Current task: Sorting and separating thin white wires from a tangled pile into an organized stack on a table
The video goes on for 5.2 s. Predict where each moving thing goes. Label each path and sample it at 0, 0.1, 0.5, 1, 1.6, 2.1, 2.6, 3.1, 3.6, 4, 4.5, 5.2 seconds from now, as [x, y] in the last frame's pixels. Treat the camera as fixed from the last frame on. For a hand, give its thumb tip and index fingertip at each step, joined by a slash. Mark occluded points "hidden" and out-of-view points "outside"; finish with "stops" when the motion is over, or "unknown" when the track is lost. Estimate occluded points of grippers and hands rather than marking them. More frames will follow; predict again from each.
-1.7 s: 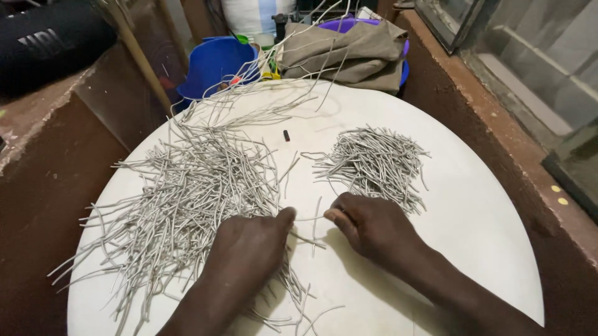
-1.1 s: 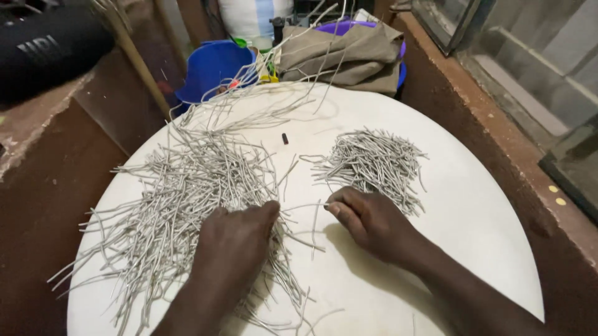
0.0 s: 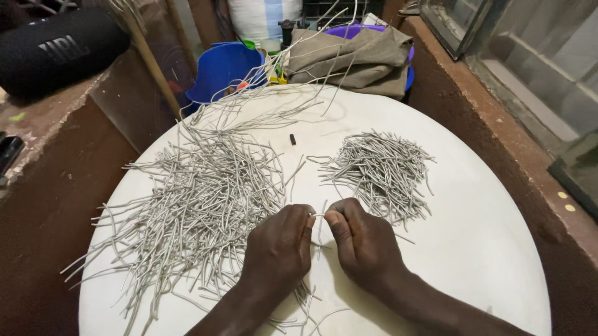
short white wire: [318, 216] [317, 215] [313, 212] [321, 213] [315, 215] [314, 204] [320, 223] [316, 238] [316, 244] [311, 214] [339, 220] hidden
left hand: [311, 219]/[310, 218] [310, 216]/[309, 213] [306, 213]/[307, 214] [309, 217]/[309, 212] [294, 233]/[304, 221] [308, 210]/[306, 205] [304, 228]/[306, 234] [297, 246]/[306, 240] [305, 267]/[294, 266] [306, 217]/[322, 209] [315, 220]/[316, 177] [311, 216]/[320, 212]
right hand: [330, 218]/[332, 222] [330, 217]/[327, 226] [321, 220]/[313, 232] [334, 216]/[332, 223] [321, 226]/[319, 229] [321, 218]/[314, 233] [330, 233]/[330, 237] [329, 247]/[328, 247] [324, 261]/[343, 276] [308, 230]/[309, 248] [322, 212]/[318, 220] [429, 164]/[423, 167]

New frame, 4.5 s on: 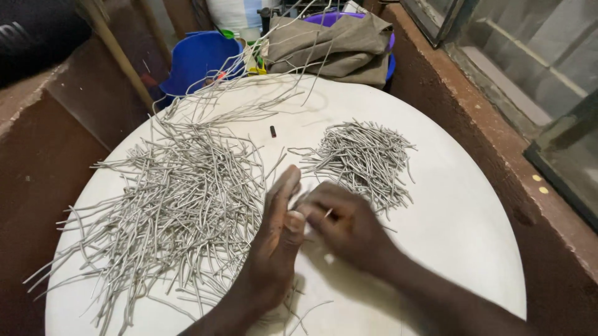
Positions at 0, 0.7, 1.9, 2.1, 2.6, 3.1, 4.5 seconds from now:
short white wire: [304, 214] [304, 214] [294, 240] [292, 246] [302, 217] stops
left hand: [295, 217]/[297, 172] [292, 212]/[302, 208] [283, 217]/[292, 221] [278, 230]/[287, 234] [290, 232]/[288, 231] [296, 219]/[288, 225] [292, 222]/[293, 218]
right hand: [304, 208]/[301, 216] [412, 155]/[406, 158] [302, 269]/[300, 284] [327, 229]/[311, 237] [315, 221]/[305, 210] [316, 216]/[314, 212] [317, 222]/[315, 223]

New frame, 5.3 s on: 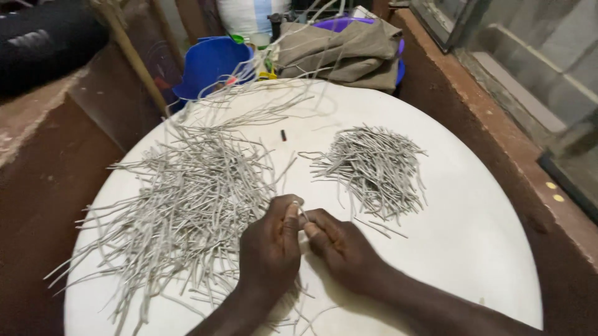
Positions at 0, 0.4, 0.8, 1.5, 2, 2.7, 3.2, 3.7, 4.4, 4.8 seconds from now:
short white wire: [301, 210] [318, 218] [301, 211] [297, 211] [301, 216] [303, 212] [313, 217] hidden hidden hidden
left hand: [292, 210]/[299, 205] [300, 221]/[307, 219] [292, 206]/[306, 201] [289, 209]/[299, 202] [290, 213]/[303, 211] [295, 210]/[306, 211] [305, 218]/[324, 208] [293, 207]/[304, 185] [302, 254]/[295, 264] [305, 251]/[304, 250]
right hand: [304, 235]/[298, 241] [335, 229]/[325, 229] [304, 224]/[292, 222] [301, 231]/[296, 232] [303, 234]/[301, 239] [307, 231]/[302, 230] [312, 237]/[322, 260] [369, 180]/[356, 183] [412, 160]/[410, 161] [393, 152]/[388, 152]

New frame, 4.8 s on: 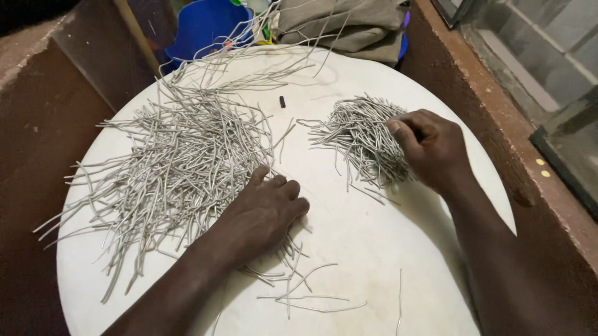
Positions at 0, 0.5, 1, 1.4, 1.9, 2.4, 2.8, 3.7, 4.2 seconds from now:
short white wire: hidden [317, 195] [326, 167] [313, 186] [319, 190] [303, 174] [306, 198] [319, 190] [319, 198]
left hand: [300, 216]/[298, 216] [314, 199]/[315, 181] [295, 183]/[306, 179] [294, 191]/[295, 195] [290, 189]/[299, 193] [298, 175]/[301, 169] [295, 199]/[286, 207] [304, 198]/[302, 199] [304, 219]/[309, 203]
right hand: [393, 122]/[387, 122] [325, 196]/[325, 197] [360, 161]/[353, 171] [331, 187]/[331, 191] [340, 201]/[346, 206] [313, 183]/[305, 196] [313, 196]/[328, 217] [330, 185]/[348, 203] [328, 188]/[337, 202]

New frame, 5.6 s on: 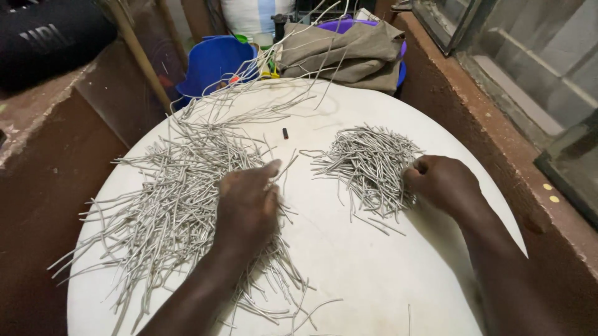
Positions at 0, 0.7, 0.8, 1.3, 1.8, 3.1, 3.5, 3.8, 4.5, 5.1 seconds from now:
short white wire: [289, 165] [308, 195] [309, 197] [308, 201] [317, 200] [317, 216] [305, 210] [309, 222] [316, 234] [317, 238]
left hand: [274, 187]/[279, 164] [281, 201]/[289, 189] [282, 203]/[286, 202] [292, 212]/[299, 193] [306, 204]/[307, 181] [300, 220]/[298, 221] [297, 204]/[303, 209] [288, 236]/[287, 228] [289, 246]/[289, 243] [293, 246]/[293, 243]
right hand: [405, 174]/[418, 189] [345, 192]/[345, 186] [333, 205]/[331, 200] [325, 220]/[323, 218] [338, 208]/[337, 220] [327, 229]/[336, 245] [315, 218]/[312, 237] [314, 244]/[336, 250] [335, 248]/[332, 249] [331, 253]/[345, 259]

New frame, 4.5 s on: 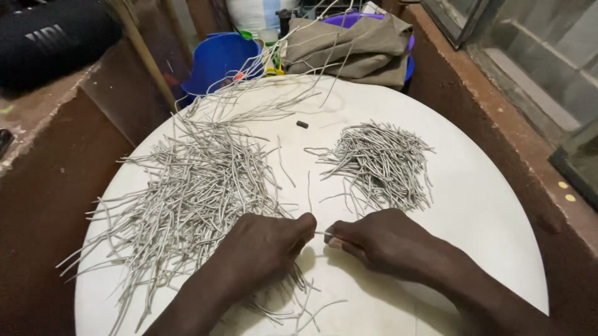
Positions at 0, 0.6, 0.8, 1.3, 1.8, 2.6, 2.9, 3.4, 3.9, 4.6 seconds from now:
short white wire: [320, 232] [321, 236] [318, 214] [320, 230] [322, 224] [330, 195] hidden hidden hidden hidden
thin white wire: [282, 164] [282, 164] [282, 164] [282, 164] [282, 164] [282, 164] [282, 164] [282, 164] [235, 162] [260, 207]
left hand: [293, 244]/[293, 242] [297, 245]/[297, 241] [303, 219]/[307, 219] [308, 246]/[302, 242] [309, 233]/[305, 235] [317, 213]/[326, 183] [278, 191]/[286, 174] [240, 175]/[246, 156] [243, 169]/[247, 148] [305, 209]/[303, 212]
right hand: [339, 246]/[336, 248] [336, 251]/[350, 258] [328, 222]/[327, 231] [354, 244]/[326, 231] [342, 238]/[329, 227] [347, 198]/[338, 218] [421, 161]/[434, 181] [400, 160]/[402, 157] [283, 173]/[290, 175] [347, 205]/[353, 217]

